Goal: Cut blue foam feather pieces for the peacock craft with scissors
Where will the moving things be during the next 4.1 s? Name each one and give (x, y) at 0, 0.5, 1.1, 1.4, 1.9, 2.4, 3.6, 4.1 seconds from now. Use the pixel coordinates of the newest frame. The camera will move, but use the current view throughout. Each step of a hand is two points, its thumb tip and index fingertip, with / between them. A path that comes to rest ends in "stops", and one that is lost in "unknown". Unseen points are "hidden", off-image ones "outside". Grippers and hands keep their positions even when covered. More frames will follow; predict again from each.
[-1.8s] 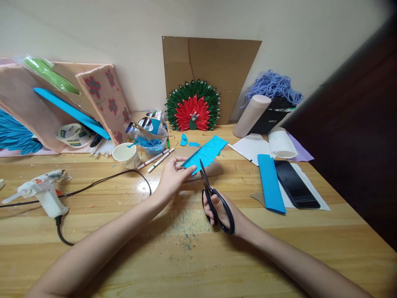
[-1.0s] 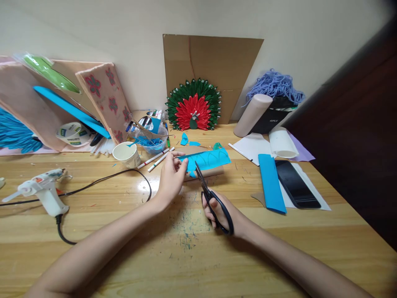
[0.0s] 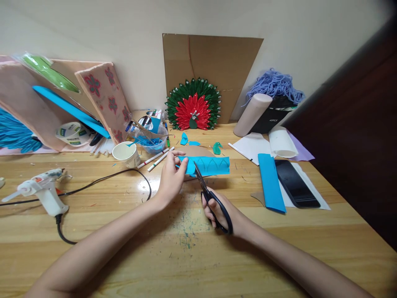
black-handled scissors: (208, 196) (208, 195) (208, 195) (209, 195) (222, 175) (219, 179) (216, 184) (210, 196)
blue foam feather piece: hidden hidden hidden hidden (204, 189) (206, 191) (194, 162) (192, 163)
left hand: (187, 159)/(185, 155) (189, 160)/(187, 156) (193, 161)/(189, 157) (192, 161)/(189, 157) (208, 179)/(209, 169) (211, 186)/(214, 176) (198, 167)/(194, 173) (196, 167)/(192, 174)
right hand: (211, 200)/(204, 204) (208, 200)/(204, 204) (207, 199)/(203, 203) (204, 199)/(206, 205) (210, 176)/(212, 182) (207, 182)/(211, 186) (220, 175)/(205, 188) (214, 193)/(201, 203)

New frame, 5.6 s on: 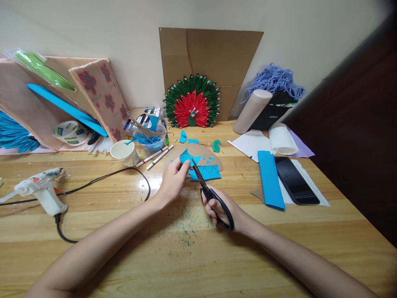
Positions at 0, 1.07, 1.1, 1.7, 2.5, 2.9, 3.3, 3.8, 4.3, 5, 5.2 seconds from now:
black-handled scissors: (208, 194) (208, 194) (208, 194) (209, 192) (208, 194) (209, 193) (209, 193) (208, 194) (209, 191) (222, 174) (223, 174)
blue foam feather piece: (187, 158) (187, 158) (187, 158) (195, 163) (189, 163) (191, 165) (191, 165) (190, 164) (192, 166) (204, 177) (203, 176)
left hand: (190, 160)/(191, 169) (191, 161)/(191, 170) (191, 160)/(191, 170) (198, 165)/(194, 177) (193, 162)/(191, 172) (195, 164)/(191, 176) (194, 163)/(192, 174) (194, 163)/(191, 172) (195, 163)/(191, 175) (207, 179)/(201, 184) (204, 173)/(201, 182)
right hand: (210, 200)/(204, 203) (209, 201)/(203, 203) (209, 201)/(203, 203) (218, 196)/(202, 202) (209, 200)/(203, 203) (217, 198)/(203, 201) (211, 199)/(203, 202) (212, 200)/(202, 202) (207, 196)/(202, 199) (211, 175)/(212, 178) (211, 176)/(213, 180)

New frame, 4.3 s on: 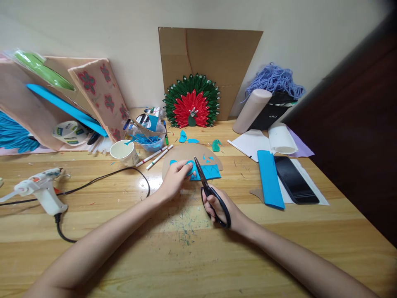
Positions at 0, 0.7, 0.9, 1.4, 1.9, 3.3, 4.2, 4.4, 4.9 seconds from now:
black-handled scissors: (208, 190) (222, 173) (222, 174) (219, 176) (218, 177) (220, 175) (207, 187) stops
blue foam strip with drawn feather outlines: (207, 172) (207, 172) (207, 172) (207, 172) (207, 172) (211, 168) (183, 143) (185, 145) (188, 150)
blue foam feather piece: (191, 166) (204, 177) (203, 176) (188, 165) (175, 164) (186, 133) stops
left hand: (195, 163)/(191, 175) (207, 179)/(200, 184) (204, 172)/(201, 182) (185, 160)/(184, 167) (174, 164)/(173, 163) (200, 168)/(196, 165) (187, 157)/(181, 152) (188, 158)/(182, 151) (190, 160)/(184, 152)
right hand: (207, 195)/(202, 199) (211, 175)/(212, 178) (211, 175)/(212, 180) (209, 177)/(211, 183) (209, 177)/(210, 182) (214, 171)/(211, 181) (221, 175)/(198, 198) (221, 176)/(198, 199) (215, 176)/(195, 198)

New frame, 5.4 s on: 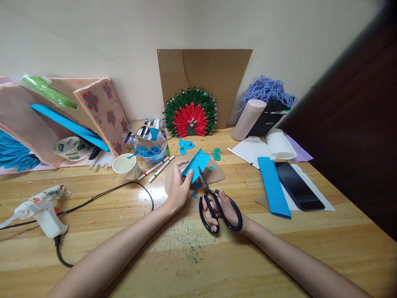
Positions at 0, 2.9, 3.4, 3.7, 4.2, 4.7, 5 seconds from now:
blue foam strip with drawn feather outlines: (196, 166) (206, 172) (205, 172) (208, 170) (206, 169) (205, 174) (205, 177)
right hand: (221, 189)/(205, 209) (225, 193)/(207, 211) (216, 196)/(207, 209) (224, 191)/(210, 206) (227, 187)/(211, 205) (221, 190)/(209, 209) (223, 188)/(207, 209)

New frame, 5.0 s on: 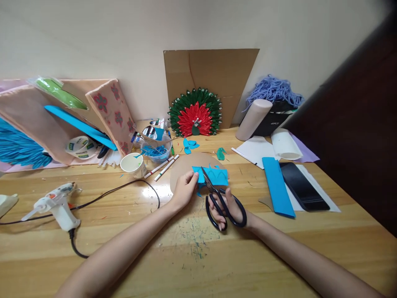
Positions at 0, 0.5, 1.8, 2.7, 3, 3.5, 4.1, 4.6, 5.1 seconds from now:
black-handled scissors: (216, 198) (217, 198) (216, 200) (226, 183) (226, 183) (217, 196) stops
blue foam feather piece: hidden hidden hidden (209, 183) (209, 183) (188, 169) (192, 173) stops
left hand: (200, 172)/(194, 185) (199, 173)/(196, 185) (198, 170)/(192, 182) (212, 189)/(207, 190) (214, 188)/(212, 192) (195, 171)/(193, 179) (199, 175)/(195, 181) stops
right hand: (229, 188)/(212, 207) (224, 192)/(212, 207) (221, 196)/(212, 209) (216, 185)/(218, 187) (215, 185)/(218, 187) (230, 189)/(212, 209) (229, 193)/(212, 212) (229, 196)/(214, 210) (227, 200)/(214, 210)

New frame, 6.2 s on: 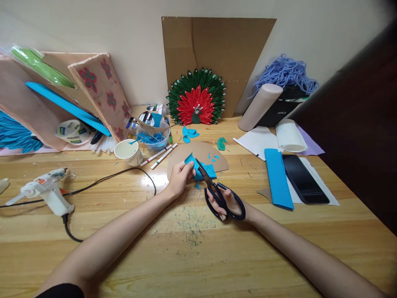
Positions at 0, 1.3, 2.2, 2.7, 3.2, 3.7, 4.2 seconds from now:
black-handled scissors: (215, 189) (214, 189) (215, 190) (214, 189) (214, 189) (222, 176) (222, 175)
blue foam feather piece: (191, 161) (192, 162) (194, 167) (194, 167) (193, 168) (204, 175) (208, 188)
right hand: (226, 192)/(211, 201) (224, 191)/(211, 201) (227, 188)/(210, 201) (229, 189)/(211, 202) (226, 190)/(210, 202) (214, 181)/(212, 185) (208, 185)/(211, 182)

